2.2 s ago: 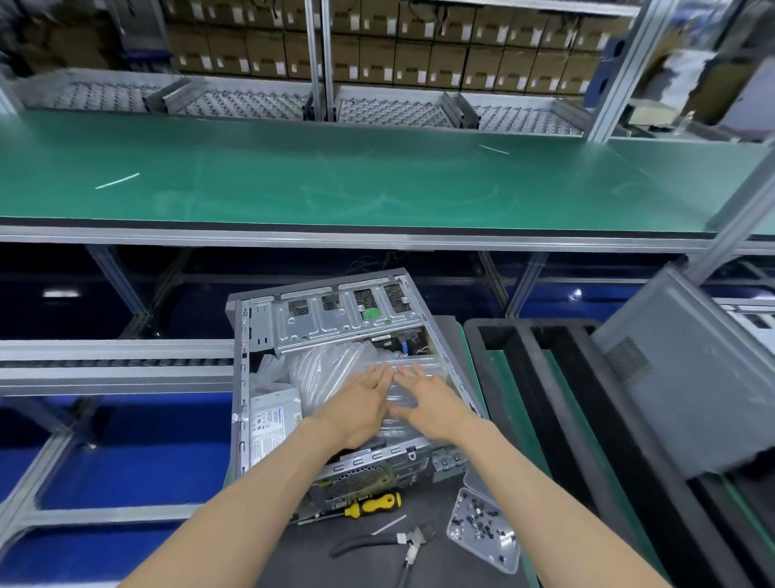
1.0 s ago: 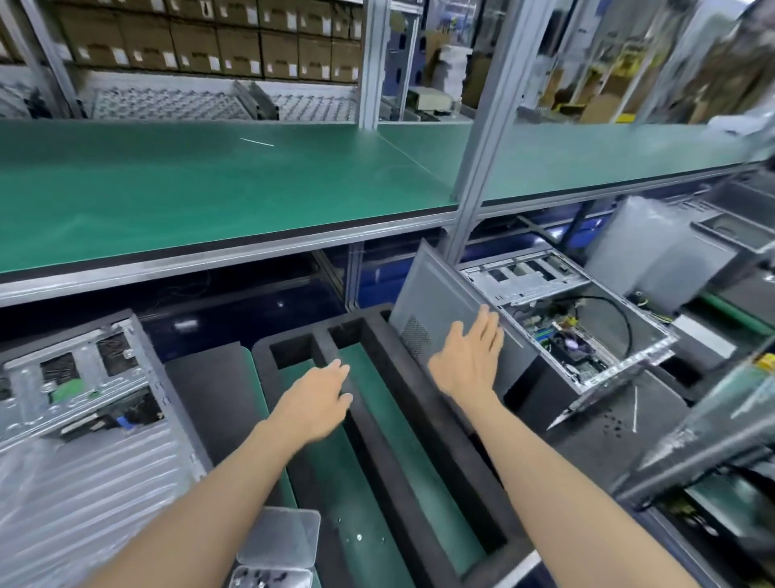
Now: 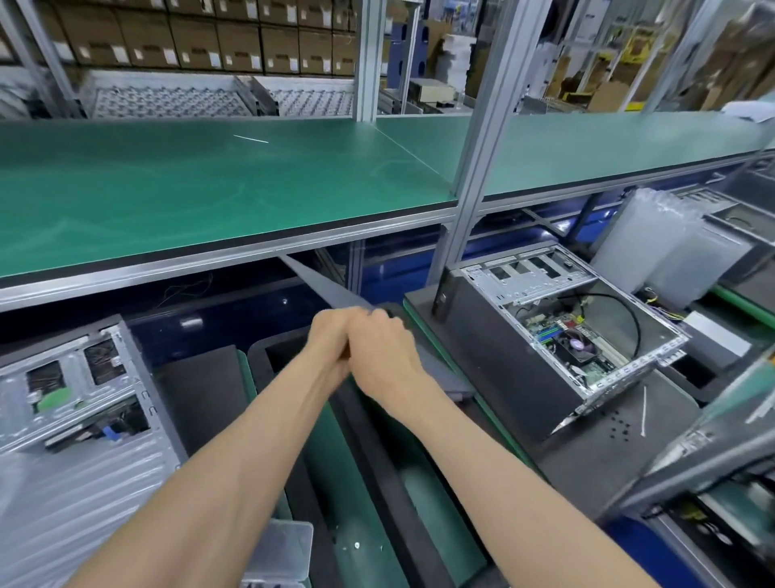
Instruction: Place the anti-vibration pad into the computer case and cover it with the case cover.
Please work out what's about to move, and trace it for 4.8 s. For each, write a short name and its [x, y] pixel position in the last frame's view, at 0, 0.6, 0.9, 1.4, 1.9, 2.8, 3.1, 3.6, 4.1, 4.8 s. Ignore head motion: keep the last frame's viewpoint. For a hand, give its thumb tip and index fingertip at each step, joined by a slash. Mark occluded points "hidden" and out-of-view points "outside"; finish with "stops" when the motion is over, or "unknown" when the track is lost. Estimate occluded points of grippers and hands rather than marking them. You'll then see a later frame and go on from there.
dark gray case cover panel: [369, 318] [247, 392] [106, 468] outside [5, 534] [12, 520] [9, 517] outside outside outside
left hand: [364, 312]/[364, 318] [132, 403]/[143, 389] outside outside outside outside outside outside outside outside
right hand: [362, 339]/[356, 322] [331, 338]/[360, 332] [208, 377]/[219, 394] [94, 440]/[142, 408] [104, 435]/[130, 388] [92, 436]/[122, 383] [88, 432]/[115, 385] outside/[1, 520] outside outside

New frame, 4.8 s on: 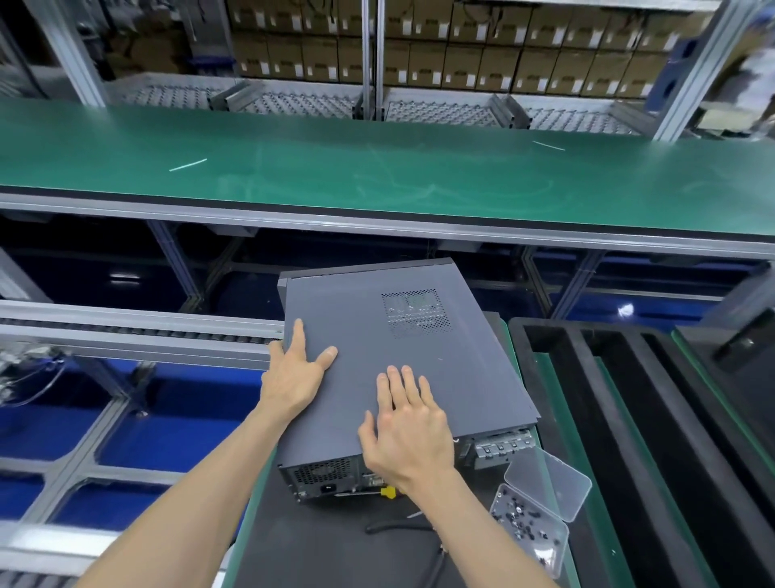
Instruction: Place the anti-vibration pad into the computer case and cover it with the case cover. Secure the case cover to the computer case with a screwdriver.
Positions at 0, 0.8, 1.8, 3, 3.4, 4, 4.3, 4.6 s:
yellow-handled screwdriver: [386, 491] [386, 491] [386, 491] [386, 491] [386, 491] [391, 488] [405, 493] [474, 498]
left hand: [330, 343]/[297, 316] [341, 317]/[330, 291] [348, 342]/[328, 315] [349, 346]/[339, 319] [383, 405]/[394, 369] [337, 472]/[385, 427] [390, 487]/[419, 453] [468, 501]/[468, 499]
right hand: [369, 414]/[387, 379] [361, 460]/[361, 378] [364, 404]/[386, 385] [460, 369]/[472, 364] [444, 428]/[440, 409] [422, 496]/[408, 466] [431, 504]/[419, 482] [508, 522]/[496, 495]

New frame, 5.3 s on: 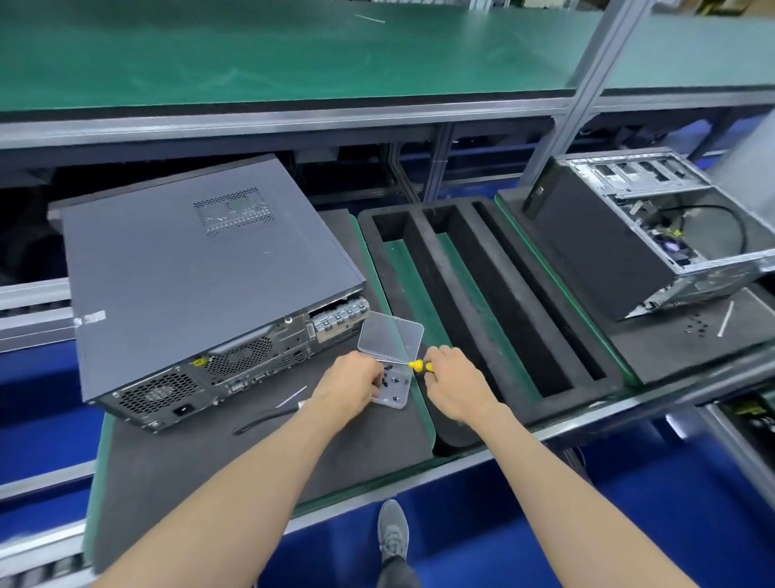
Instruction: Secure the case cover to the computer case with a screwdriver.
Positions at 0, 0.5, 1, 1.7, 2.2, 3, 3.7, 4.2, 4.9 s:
yellow-handled screwdriver: [419, 366] [416, 360] [421, 354] [290, 402] [264, 413] [221, 420] [214, 424] [212, 427] [210, 421]
small metal screw: hidden hidden hidden [230, 383] [200, 387] [185, 369] [173, 370] stops
left hand: [365, 389]/[369, 385] [376, 368]/[376, 369] [391, 365]/[390, 368] [232, 398]/[233, 391] [195, 386]/[210, 382] [192, 375]/[205, 363] [139, 344]/[157, 345] [187, 321]/[200, 327] [186, 320]/[202, 324]
right hand: [432, 369]/[429, 365] [426, 363]/[428, 367] [426, 361]/[433, 369] [299, 412]/[310, 415] [280, 419]/[281, 428] [220, 425]/[227, 438] [196, 426]/[214, 421] [204, 420]/[216, 426] [192, 423]/[210, 442]

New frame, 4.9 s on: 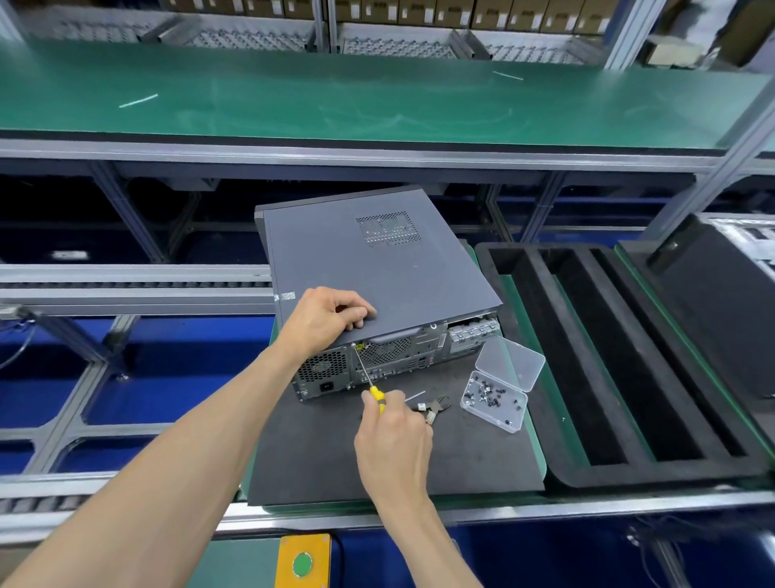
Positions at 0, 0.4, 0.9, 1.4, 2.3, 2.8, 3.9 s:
yellow-handled screwdriver: [377, 394] [378, 396] [378, 393] [377, 395] [378, 394] [378, 391] [439, 371]
left hand: [360, 310]/[372, 315] [359, 310]/[373, 315] [361, 308]/[357, 314] [363, 311]/[358, 318] [363, 312]/[359, 318] [364, 313]/[362, 318] [391, 299]/[392, 311]
right hand: [363, 392]/[375, 412] [369, 394]/[384, 402] [373, 390]/[383, 399] [370, 390]/[379, 403] [371, 393]/[388, 394] [370, 393]/[383, 394] [432, 368]/[435, 374]

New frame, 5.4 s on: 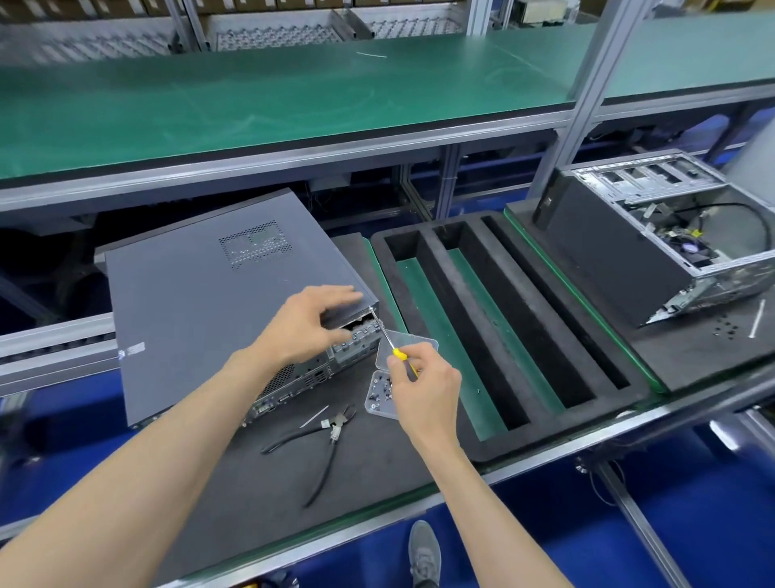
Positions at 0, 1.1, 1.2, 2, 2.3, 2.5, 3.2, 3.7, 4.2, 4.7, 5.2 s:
small metal screw: [372, 310] [367, 317] [367, 317] [367, 316] [366, 316] [373, 316] [373, 316] [361, 314] [344, 324] [356, 332] [369, 319]
left hand: [348, 331]/[359, 296] [362, 313]/[362, 296] [363, 313]/[361, 296] [360, 311]/[361, 298] [360, 310]/[361, 297] [355, 316]/[362, 298] [349, 321]/[359, 297] [358, 310]/[367, 315] [342, 318]/[345, 321] [355, 323]/[357, 326] [351, 306]/[365, 295]
right hand: [394, 355]/[396, 361] [395, 359]/[400, 356] [396, 359]/[401, 357] [391, 357]/[405, 367] [392, 344]/[404, 368] [401, 348]/[412, 371] [407, 347]/[413, 363] [396, 346]/[405, 366] [386, 355]/[390, 370] [393, 364]/[396, 371] [398, 354]/[406, 364]

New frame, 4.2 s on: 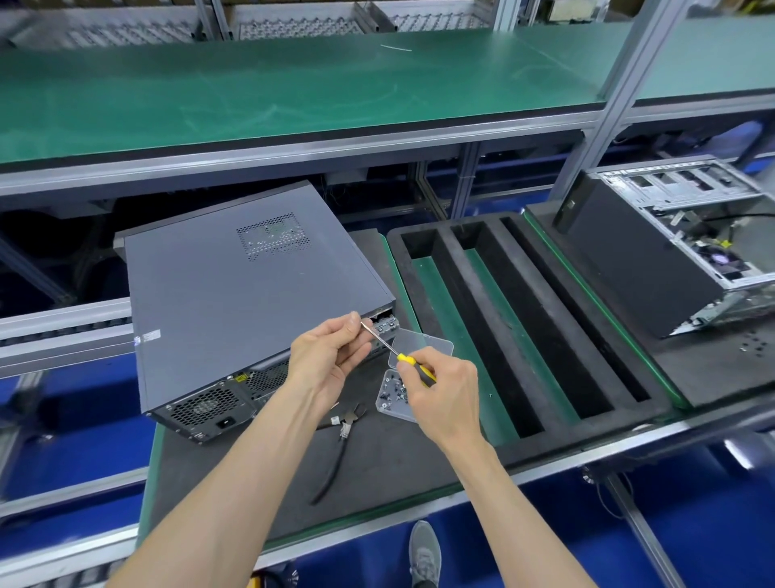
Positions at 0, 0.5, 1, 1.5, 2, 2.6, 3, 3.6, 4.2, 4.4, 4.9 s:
small metal screw: [361, 321] [372, 330] [386, 318] stops
left hand: [359, 315]/[362, 318] [372, 320]/[374, 324] [367, 303]/[382, 293] [362, 311]/[386, 296] [378, 318]/[384, 300] stops
right hand: [403, 355]/[405, 371] [409, 365]/[413, 372] [414, 355]/[422, 365] [405, 354]/[415, 363] [410, 361]/[420, 358] [406, 359]/[422, 361] [421, 339]/[428, 375] [416, 342]/[424, 377] [413, 342]/[419, 384] [404, 356]/[418, 355] [415, 338]/[417, 369]

